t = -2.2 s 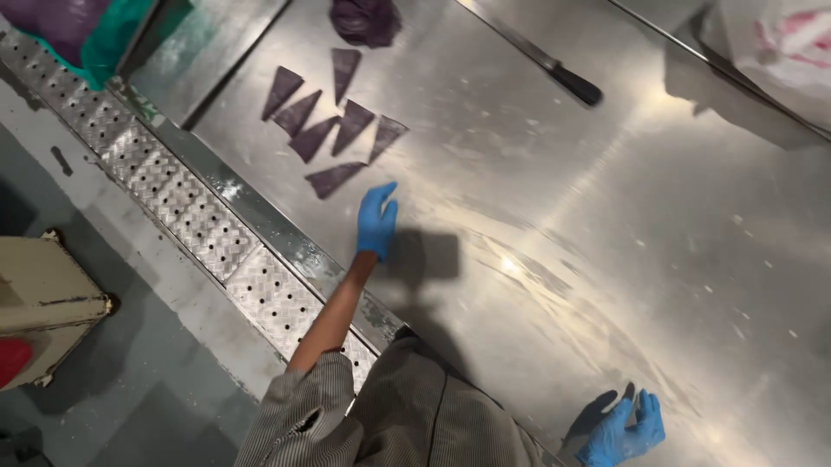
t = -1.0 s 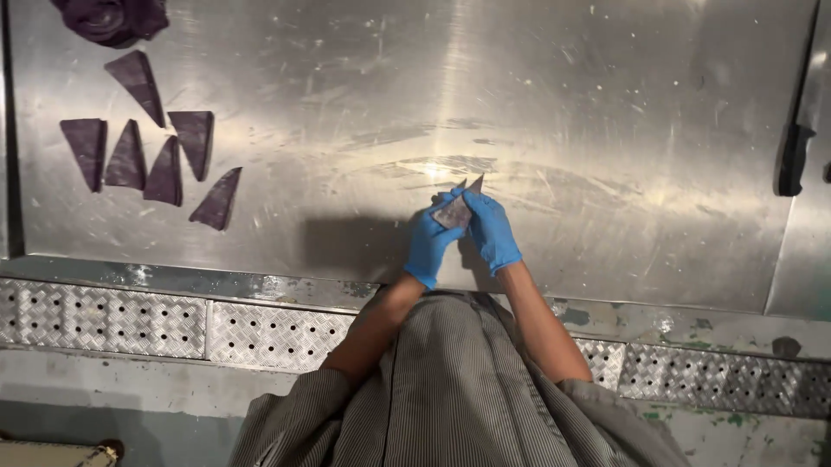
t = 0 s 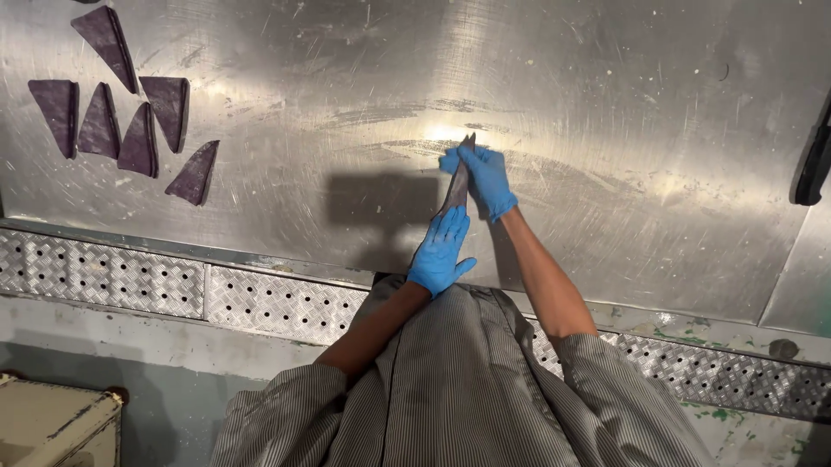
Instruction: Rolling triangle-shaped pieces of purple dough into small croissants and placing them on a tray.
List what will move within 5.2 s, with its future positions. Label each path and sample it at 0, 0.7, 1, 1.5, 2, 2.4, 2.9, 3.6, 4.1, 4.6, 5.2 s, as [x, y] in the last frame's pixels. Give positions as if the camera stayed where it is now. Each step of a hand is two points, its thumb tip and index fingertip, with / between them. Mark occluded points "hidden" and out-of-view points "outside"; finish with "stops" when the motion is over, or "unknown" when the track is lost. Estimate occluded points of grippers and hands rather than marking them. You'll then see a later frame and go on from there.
purple dough triangle: [457, 189] [465, 160] [460, 181] [463, 190] [456, 193] [459, 189] [455, 192] [459, 191] stops
left hand: [475, 262]/[464, 216] [483, 260]/[471, 215] [465, 265]/[466, 223] [438, 214]/[437, 211] [438, 214]/[429, 214] [451, 208]/[443, 200] [428, 224]/[433, 210] [450, 219]/[439, 213] [451, 205]/[449, 189] [451, 215]/[448, 206] [456, 210]/[451, 201]
right hand: [462, 150]/[452, 151] [478, 45]/[465, 53] [482, 175]/[486, 156] [472, 227]/[473, 214] [469, 224]/[470, 216] [462, 217]/[471, 209] [466, 232]/[465, 219] [457, 223]/[467, 217] [457, 223]/[461, 214] [459, 217]/[455, 205] [460, 215]/[462, 199]

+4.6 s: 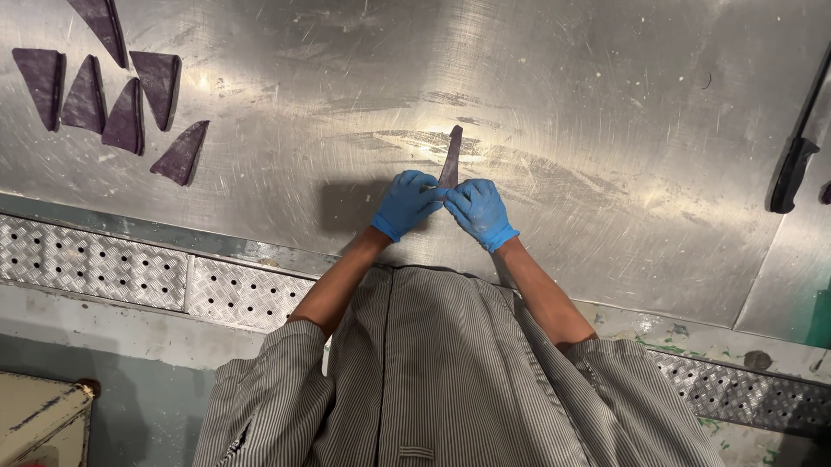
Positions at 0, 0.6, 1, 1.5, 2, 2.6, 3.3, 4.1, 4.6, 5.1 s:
purple dough triangle: [449, 173] [451, 172] [451, 169] [449, 170] [454, 163] [475, 158] [492, 172] [488, 171] [500, 180] [513, 188]
left hand: [440, 204]/[438, 195] [445, 199]/[441, 190] [446, 196]/[441, 184] [448, 194]/[446, 172] [455, 174]/[465, 163] [456, 170]/[467, 159] [481, 184]/[491, 163] [482, 185]/[491, 166] [487, 190]/[501, 169] [503, 201]/[515, 180]
right hand: [447, 205]/[445, 192] [449, 203]/[451, 187] [449, 197]/[452, 181] [447, 195]/[451, 177] [461, 178]/[472, 151] [476, 175]/[483, 130] [499, 178]/[511, 129] [497, 179]/[512, 127] [512, 182]/[531, 133] [528, 190]/[552, 151]

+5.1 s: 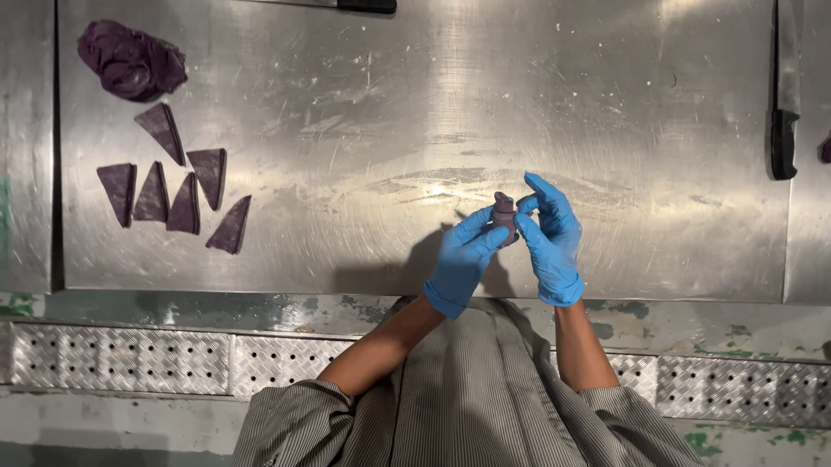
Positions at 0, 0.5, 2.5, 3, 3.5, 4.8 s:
purple dough triangle: [504, 218] [563, 225] hidden hidden hidden hidden
purple dough triangle: [208, 173] [208, 173] [208, 173] [60, 252] [67, 245] [346, 330]
purple dough triangle: [212, 174] [212, 174] [212, 174] [74, 248] [99, 237] [408, 286]
left hand: [498, 232]/[506, 210] [546, 232]/[565, 213] [348, 265]/[340, 256] [168, 231]/[151, 205] [168, 214]/[165, 207] [427, 263]/[421, 242]
right hand: [517, 217]/[531, 178] [574, 232]/[591, 197] unknown

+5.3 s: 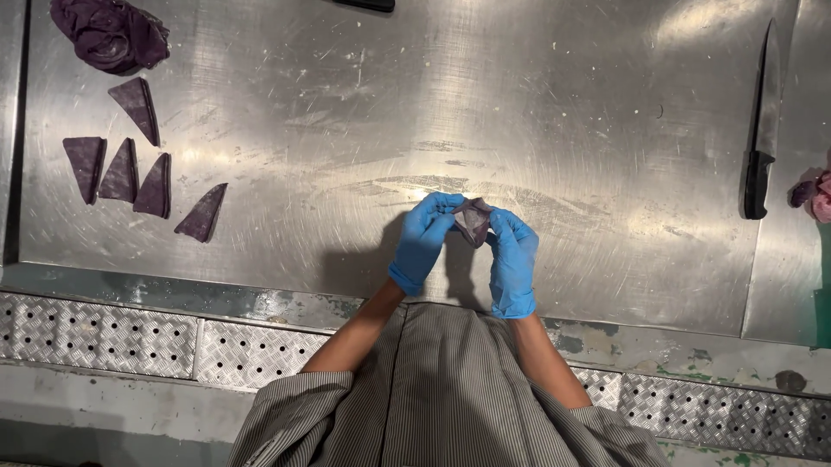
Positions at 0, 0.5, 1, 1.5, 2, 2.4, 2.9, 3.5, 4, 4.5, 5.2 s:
purple dough triangle: [466, 222] [431, 209] [422, 212] [442, 223] [431, 226] [433, 216] [441, 186] [440, 175] [446, 194] [442, 202] [441, 193]
purple dough triangle: [476, 223] [496, 211] [612, 204] [585, 204] stops
left hand: [451, 217]/[461, 202] [428, 210]/[433, 196] [406, 211]/[412, 203] [427, 238]/[426, 238] [450, 268]/[439, 242] [460, 278]/[447, 235] [463, 280]/[453, 240] [463, 274]/[452, 233] [415, 242]/[422, 224] [422, 233]/[418, 229] [433, 221]/[430, 209]
right hand: [498, 216]/[487, 211] [523, 215]/[509, 206] [588, 213]/[595, 203] [451, 207]/[432, 211] [434, 206]/[427, 207] [437, 200]/[431, 201] [450, 117]/[441, 122] [451, 73]/[445, 82] [468, 246]/[467, 228] [458, 243]/[456, 231] [447, 221]/[450, 211]

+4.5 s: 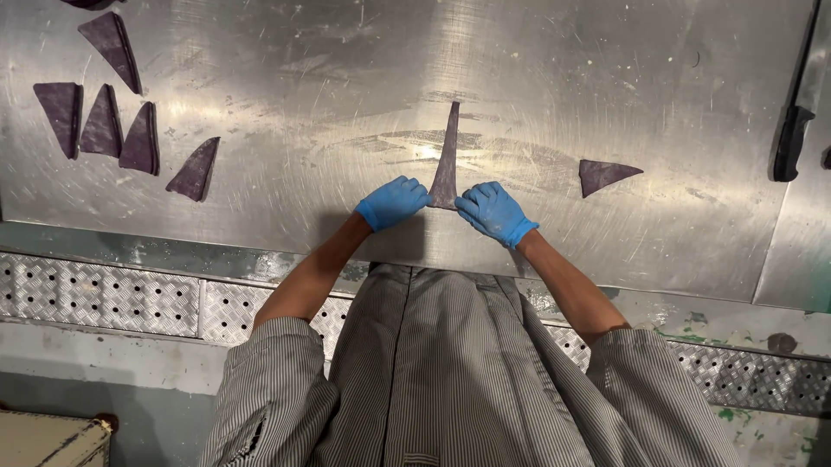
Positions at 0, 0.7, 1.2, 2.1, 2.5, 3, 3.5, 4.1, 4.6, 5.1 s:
purple dough triangle: [445, 173] [445, 164] [439, 166] [443, 167] [445, 164] [442, 166] [444, 165] [443, 162] [444, 162] [451, 154]
left hand: [423, 202]/[419, 199] [435, 190]/[431, 177] [418, 193]/[418, 177] [428, 196]/[422, 195] [438, 193]/[433, 182] [435, 203]/[432, 196] [436, 198]/[436, 185] [442, 192]/[440, 178] [443, 186]/[441, 169] [452, 170]/[459, 145]
right hand: [461, 214]/[459, 201] [450, 191]/[453, 181] [461, 198]/[460, 189] [443, 204]/[450, 193] [443, 199]/[454, 187] [447, 203]/[446, 191] [443, 202]/[444, 187] [440, 196]/[443, 179] [443, 189]/[445, 169] [449, 175]/[456, 157]

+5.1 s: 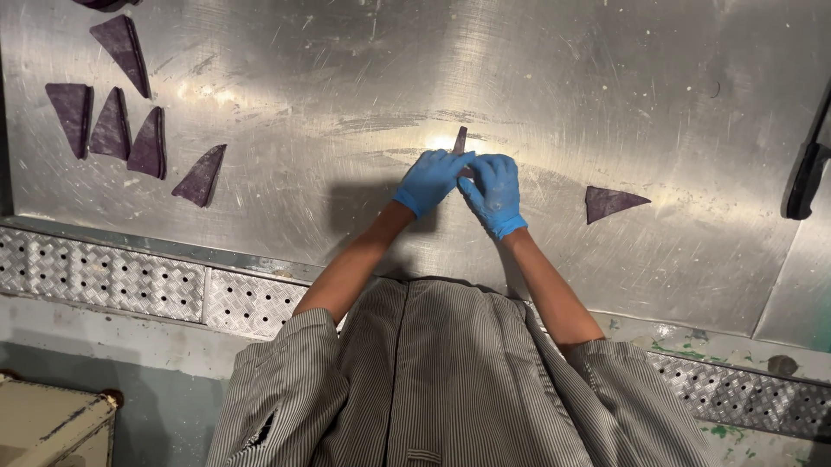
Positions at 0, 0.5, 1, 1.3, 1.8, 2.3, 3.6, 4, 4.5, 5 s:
purple dough triangle: [462, 161] [469, 169] [501, 178] [505, 180] [509, 185] [517, 194] [553, 219] [641, 242] [738, 254] outside
purple dough triangle: [609, 202] [609, 202] [609, 202] [609, 202] [609, 202] [609, 202] [609, 202] [609, 202] [609, 202] [460, 142]
left hand: [463, 177]/[471, 152] [471, 191]/[469, 166] [486, 186]/[498, 170] [489, 188]/[502, 173] [501, 201]/[513, 185] [506, 206]/[516, 181] [541, 233]/[553, 206] [631, 238]/[652, 215] [706, 235]/[697, 199] [466, 159]/[462, 121]
right hand: [459, 181]/[468, 164] [476, 179]/[478, 141] [505, 191]/[510, 141] [514, 194]/[522, 142] [516, 199]/[527, 145] [528, 205]/[540, 154] [573, 237]/[605, 184] [652, 253]/[697, 204] [742, 264]/[728, 249] outside

